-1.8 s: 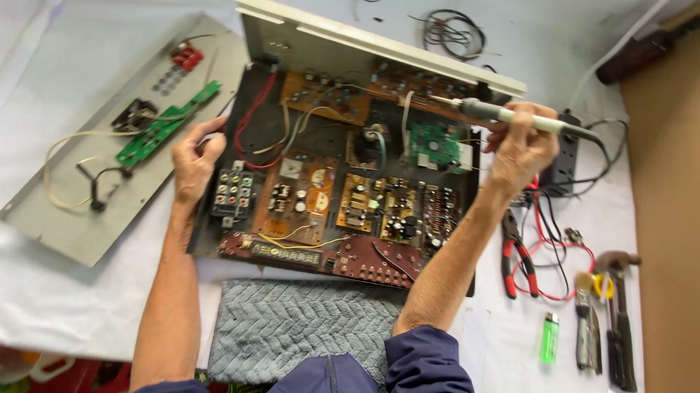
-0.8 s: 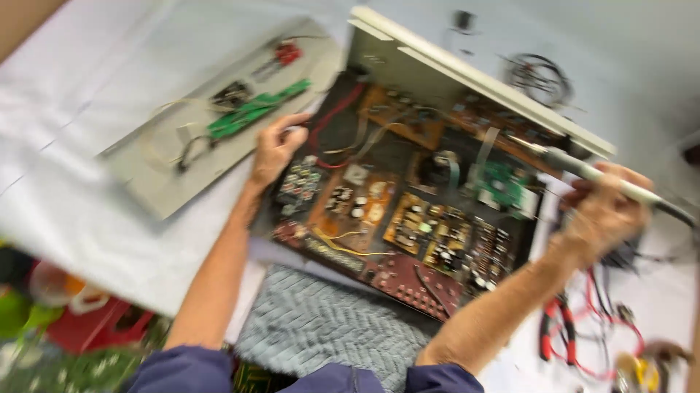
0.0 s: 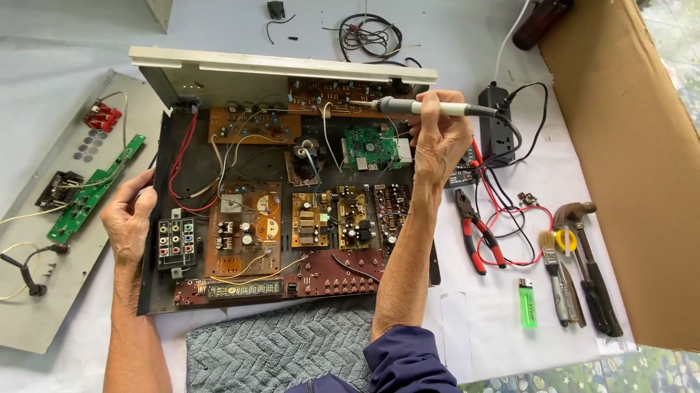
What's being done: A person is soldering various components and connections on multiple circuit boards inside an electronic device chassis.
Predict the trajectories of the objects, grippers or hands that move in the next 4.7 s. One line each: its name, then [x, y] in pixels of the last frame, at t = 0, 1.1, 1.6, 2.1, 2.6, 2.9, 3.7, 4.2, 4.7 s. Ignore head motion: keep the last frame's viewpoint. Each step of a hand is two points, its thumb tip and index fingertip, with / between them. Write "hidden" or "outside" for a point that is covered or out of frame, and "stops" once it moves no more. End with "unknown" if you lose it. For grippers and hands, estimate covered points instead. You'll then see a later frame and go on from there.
soldering iron: [421, 107] [417, 107] [429, 104] [436, 107] [435, 109] [439, 110] stops
right hand: [431, 93]/[421, 101] [426, 93]/[413, 102] [440, 94]/[429, 99] [445, 96]/[434, 103] [446, 97]/[433, 105] stops

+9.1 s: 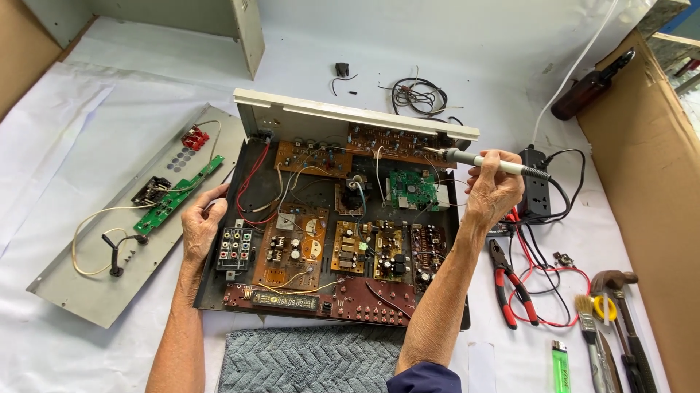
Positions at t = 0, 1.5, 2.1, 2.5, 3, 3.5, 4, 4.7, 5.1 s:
soldering iron: [483, 162] [496, 164] [493, 166] [496, 168] [502, 169] [497, 168] stops
right hand: [492, 151]/[482, 156] [507, 157]/[495, 165] [504, 157]/[493, 165] [511, 158]/[494, 167] [518, 159]/[502, 170] [511, 159]/[498, 168] stops

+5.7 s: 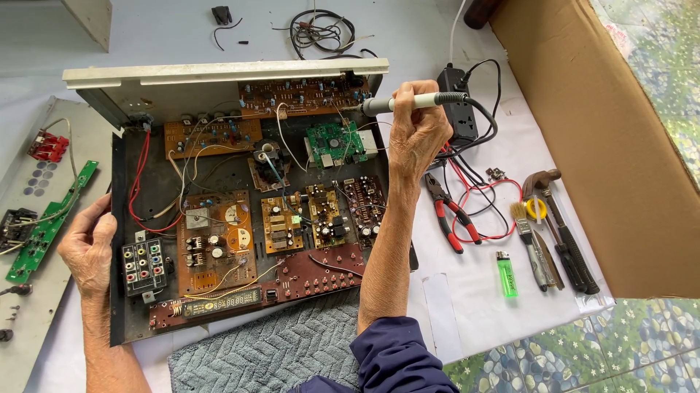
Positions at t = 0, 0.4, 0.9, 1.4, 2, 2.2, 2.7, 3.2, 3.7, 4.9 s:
soldering iron: [398, 104] [397, 106] [417, 103] [416, 99] [409, 102] [408, 103] [404, 102] [408, 103] [419, 105] [417, 104]
right hand: [409, 87]/[400, 103] [406, 87]/[400, 103] [426, 87]/[416, 99] [427, 85]/[412, 97] [418, 88]/[405, 100] [417, 88]/[405, 102] [414, 87]/[403, 102] [419, 88]/[405, 103] [433, 90]/[420, 104] [431, 89]/[418, 103]

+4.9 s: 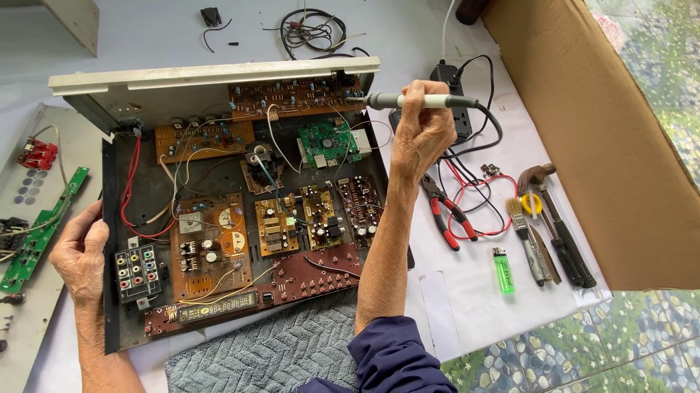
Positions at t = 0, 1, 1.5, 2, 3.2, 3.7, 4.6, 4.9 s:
soldering iron: [407, 100] [376, 95] [372, 95] [378, 95] [356, 91] [351, 91] [343, 93] [343, 91]
right hand: [420, 85]/[407, 99] [382, 80]/[372, 92] [379, 81]/[369, 94] [386, 80]/[373, 93] [359, 80]/[351, 84] [353, 82]/[347, 88] [344, 82]/[340, 91] [346, 81]/[342, 90]

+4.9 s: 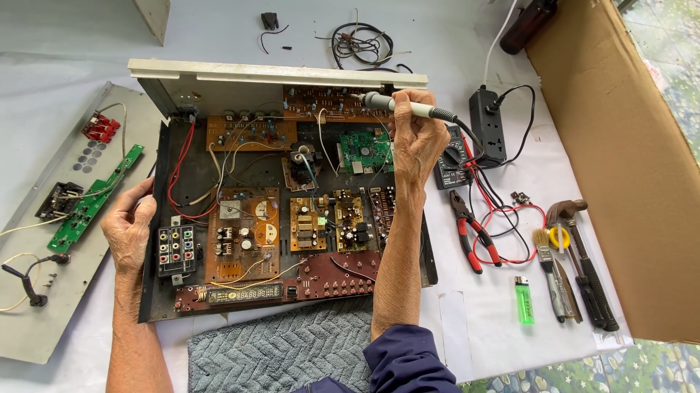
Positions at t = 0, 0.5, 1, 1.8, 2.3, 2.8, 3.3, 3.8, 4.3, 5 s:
right hand: [403, 96]/[397, 103] [405, 95]/[399, 102] [415, 96]/[405, 100] [422, 96]/[407, 105] [409, 96]/[396, 106] [396, 97]/[387, 108] [408, 98]/[395, 107] [421, 96]/[407, 102] [404, 96]/[392, 106] [404, 96]/[392, 106]

